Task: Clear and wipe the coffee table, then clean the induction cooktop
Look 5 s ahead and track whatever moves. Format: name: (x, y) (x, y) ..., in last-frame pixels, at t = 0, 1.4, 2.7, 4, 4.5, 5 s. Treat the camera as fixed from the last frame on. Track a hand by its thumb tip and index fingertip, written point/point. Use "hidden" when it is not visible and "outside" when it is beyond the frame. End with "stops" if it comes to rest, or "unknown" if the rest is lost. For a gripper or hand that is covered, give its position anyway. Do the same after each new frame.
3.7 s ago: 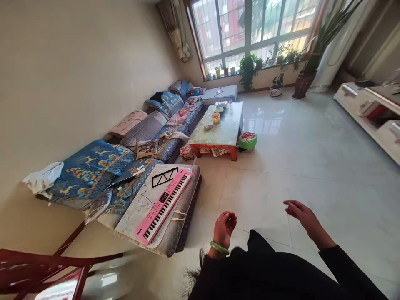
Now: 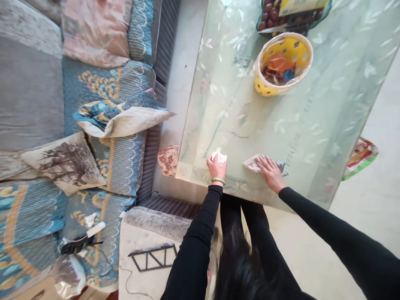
grey cleaning cloth: (262, 164) (261, 169) (264, 146) (249, 137) (251, 140) (244, 135)
crumpled white tissue: (219, 157) (225, 157) (250, 157) (235, 150) stops
left hand: (224, 161)/(219, 154) (226, 155)/(224, 155) (247, 161)/(251, 152) (236, 163)/(232, 145) stops
right hand: (261, 168)/(252, 158) (260, 172)/(252, 165) (259, 150)/(257, 144) (253, 144)/(245, 140) (254, 144)/(247, 138) (247, 141)/(242, 135)

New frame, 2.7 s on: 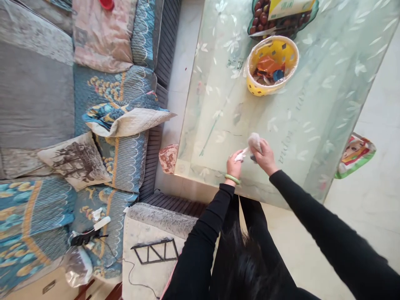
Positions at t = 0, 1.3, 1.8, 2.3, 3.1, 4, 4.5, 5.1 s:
grey cleaning cloth: (254, 143) (243, 136) (244, 139) (238, 134) (233, 134) (212, 125) (219, 130) (221, 137)
crumpled white tissue: (242, 155) (230, 149) (228, 149) (229, 148) (228, 151) (214, 152) stops
left hand: (240, 158)/(244, 150) (231, 161)/(227, 144) (230, 161)/(227, 144) (230, 160)/(227, 144) (230, 160)/(227, 146) (211, 157)/(210, 146) (216, 160)/(211, 147) (216, 160)/(211, 147)
right hand: (250, 148)/(248, 142) (247, 142)/(239, 139) (248, 142)/(241, 137) (241, 139)/(236, 134) (233, 135)/(233, 133) (218, 130)/(217, 127) (220, 133)/(218, 129) (222, 138)/(220, 135)

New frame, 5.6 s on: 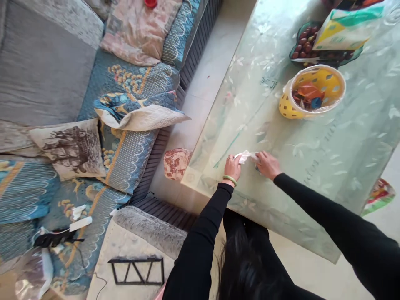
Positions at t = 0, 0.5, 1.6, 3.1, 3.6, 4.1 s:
grey cleaning cloth: (258, 163) (260, 158) (261, 125) hidden (340, 139) (346, 144)
crumpled white tissue: (244, 157) (245, 158) (246, 155) (245, 151) (254, 160) (253, 163)
left hand: (237, 163)/(240, 155) (238, 159)/(236, 150) (242, 166)/(248, 157) (243, 157)/(245, 156) (252, 164)/(253, 163) (251, 165)/(252, 163)
right hand: (257, 160)/(255, 157) (260, 157)/(257, 153) (265, 127)/(257, 119) unknown

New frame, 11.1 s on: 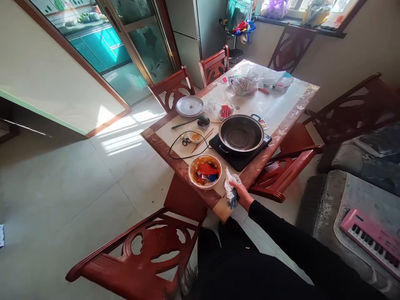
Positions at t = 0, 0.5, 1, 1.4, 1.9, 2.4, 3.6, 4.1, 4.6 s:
grey cleaning cloth: (233, 195) (242, 220) (250, 228) (245, 203) (239, 202) (238, 201) (258, 174) (241, 177) (256, 168)
crumpled white tissue: (231, 182) (235, 198) (233, 210) (215, 191) (218, 197) (225, 193) stops
dark two-handled pan: (241, 134) (241, 134) (241, 134) (241, 134) (241, 134) (241, 134) (241, 134) (241, 133) (234, 121)
small white cap: hidden hidden (231, 193) (231, 193) (232, 193) (209, 180) hidden hidden hidden
right hand: (227, 181)/(229, 181) (234, 199)/(231, 197) (239, 210)/(235, 210) (240, 200)/(242, 198) (237, 194)/(238, 192) (238, 192)/(238, 192) (253, 162)/(254, 165) (241, 173)/(242, 172) (257, 156)/(254, 159)

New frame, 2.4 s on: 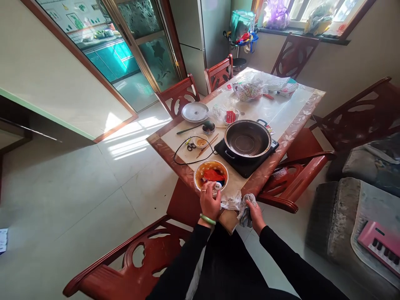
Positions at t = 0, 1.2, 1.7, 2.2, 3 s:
grey cleaning cloth: (247, 210) (267, 182) (250, 184) (265, 174) (215, 173)
dark two-handled pan: (248, 140) (248, 140) (248, 139) (241, 126) (130, 169)
left hand: (219, 191)/(217, 182) (231, 155)/(227, 154) (231, 150)/(228, 151) (218, 141)/(215, 142) (110, 234)/(106, 239)
right hand: (246, 200)/(246, 200) (261, 168)/(263, 172) (249, 180)/(250, 178) (266, 162)/(263, 165) (212, 157)/(210, 159)

